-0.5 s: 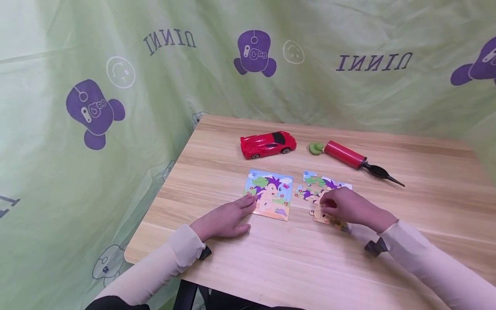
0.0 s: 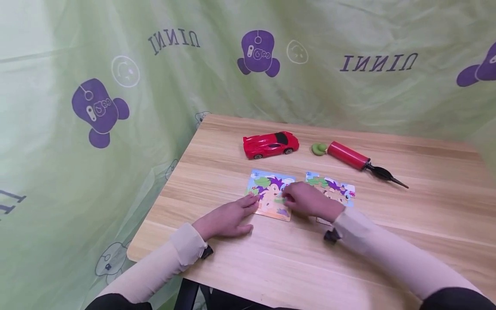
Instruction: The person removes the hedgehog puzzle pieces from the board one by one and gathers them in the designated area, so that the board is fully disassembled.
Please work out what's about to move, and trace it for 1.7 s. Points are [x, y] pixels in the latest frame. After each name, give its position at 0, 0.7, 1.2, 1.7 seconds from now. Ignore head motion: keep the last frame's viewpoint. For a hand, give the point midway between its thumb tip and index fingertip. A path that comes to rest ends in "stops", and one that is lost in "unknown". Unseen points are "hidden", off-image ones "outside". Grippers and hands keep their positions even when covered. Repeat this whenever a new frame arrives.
green, orange and pink puzzle piece: hidden [258, 200] [269, 198] [295, 206]
left hand: [255, 217] [254, 212] [254, 211] [249, 208]
right hand: [284, 203] [258, 203] [270, 202] [298, 206]

